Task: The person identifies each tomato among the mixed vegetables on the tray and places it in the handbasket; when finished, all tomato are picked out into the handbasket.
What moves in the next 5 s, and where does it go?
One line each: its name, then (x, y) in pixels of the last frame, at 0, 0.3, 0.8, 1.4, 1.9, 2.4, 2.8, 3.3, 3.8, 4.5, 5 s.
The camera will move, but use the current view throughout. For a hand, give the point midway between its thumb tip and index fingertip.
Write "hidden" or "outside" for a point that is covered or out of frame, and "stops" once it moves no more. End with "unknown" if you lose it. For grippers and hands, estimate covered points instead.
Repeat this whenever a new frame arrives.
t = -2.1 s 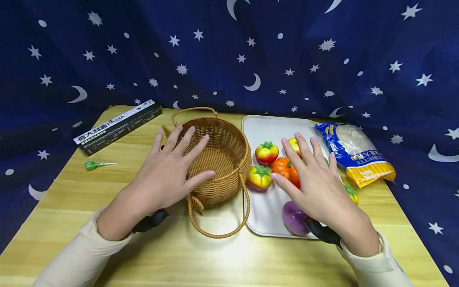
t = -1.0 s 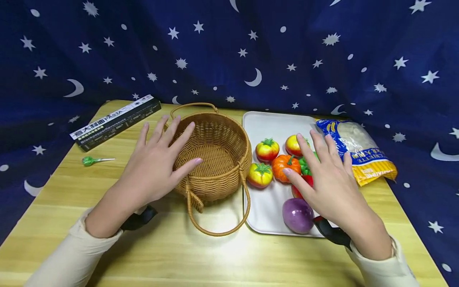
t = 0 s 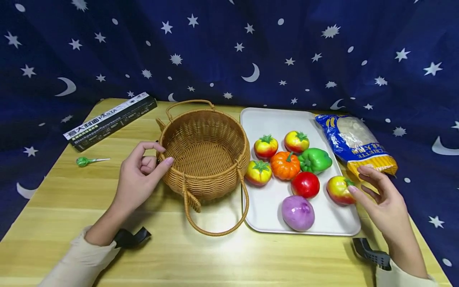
yellow-red tomato: (341, 191) (343, 190) (343, 190) (343, 190) (343, 189) (345, 179) (340, 174) (316, 163) (292, 157) (261, 152) (240, 146)
right hand: (363, 179) (357, 185) (353, 185) (352, 186) (353, 186) (355, 180) (351, 175) (325, 165) (299, 158) (267, 152) (244, 144)

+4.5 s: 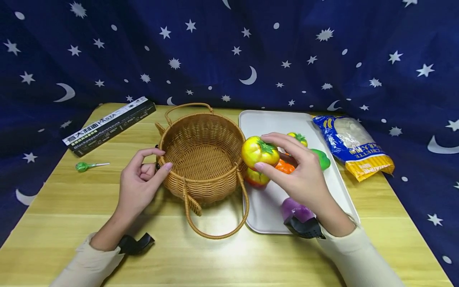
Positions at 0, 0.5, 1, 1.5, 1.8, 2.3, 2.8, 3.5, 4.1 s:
yellow-red tomato: (260, 153) (239, 148) (219, 140) (197, 135) (196, 139) (197, 151) (193, 160) stops
right hand: (265, 154) (243, 146) (220, 137) (198, 129) (196, 136) (195, 150) (205, 132) (334, 118) (342, 167)

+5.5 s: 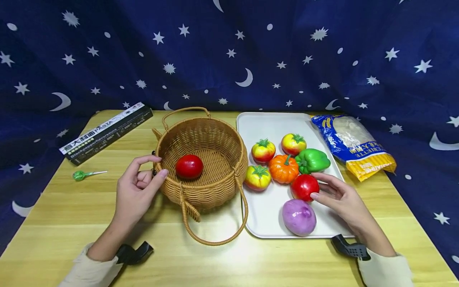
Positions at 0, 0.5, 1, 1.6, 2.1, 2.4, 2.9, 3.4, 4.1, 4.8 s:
red tomato: (305, 187) (305, 188) (308, 187) (312, 182) (305, 176) (294, 171) (267, 162) (248, 158) (225, 151) (209, 152)
right hand: (319, 185) (319, 186) (323, 186) (329, 181) (323, 176) (313, 170) (283, 160) (264, 154) (238, 146) (215, 148)

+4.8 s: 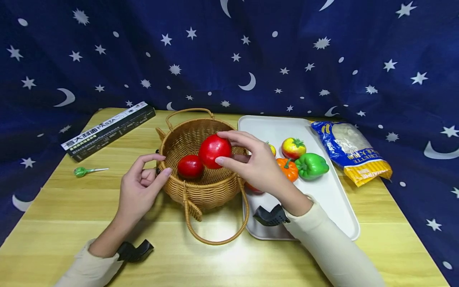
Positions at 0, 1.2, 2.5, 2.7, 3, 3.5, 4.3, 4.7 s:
red tomato: (215, 151) (203, 167) (224, 166) stops
yellow-red tomato: (253, 189) (253, 189) (253, 189) (253, 189) (253, 189) (253, 189) (261, 178) (262, 177)
right hand: (221, 148) (203, 164) (233, 187) (273, 182) (308, 173) (284, 171) (263, 176) (260, 179)

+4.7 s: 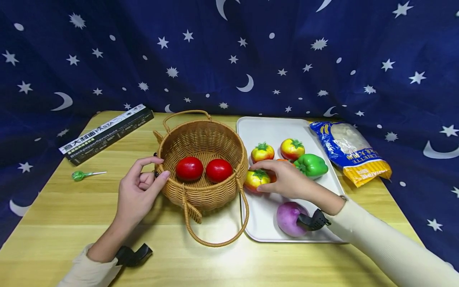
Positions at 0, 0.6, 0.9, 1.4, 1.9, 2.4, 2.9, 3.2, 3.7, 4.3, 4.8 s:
yellow-red tomato: (257, 181) (260, 180) (264, 175) (271, 164) (270, 149) (250, 147) (232, 153) (219, 162) (207, 167) (202, 173) (200, 175)
right hand: (259, 181) (262, 180) (267, 175) (276, 163) (276, 147) (256, 147) (236, 153) (220, 161) (207, 166) (201, 172) (199, 174)

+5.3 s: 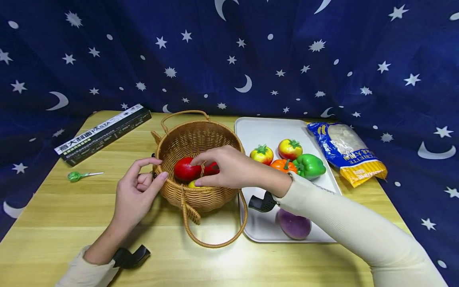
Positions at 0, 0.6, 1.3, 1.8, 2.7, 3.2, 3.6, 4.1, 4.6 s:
yellow-red tomato: (262, 155) (262, 155) (262, 155) (261, 158) (262, 150) (256, 133) (242, 125) (220, 135) (203, 144)
right hand: (197, 176) (245, 135) (265, 147) (264, 154) (265, 147) (261, 129) (248, 123) (223, 131) (203, 143)

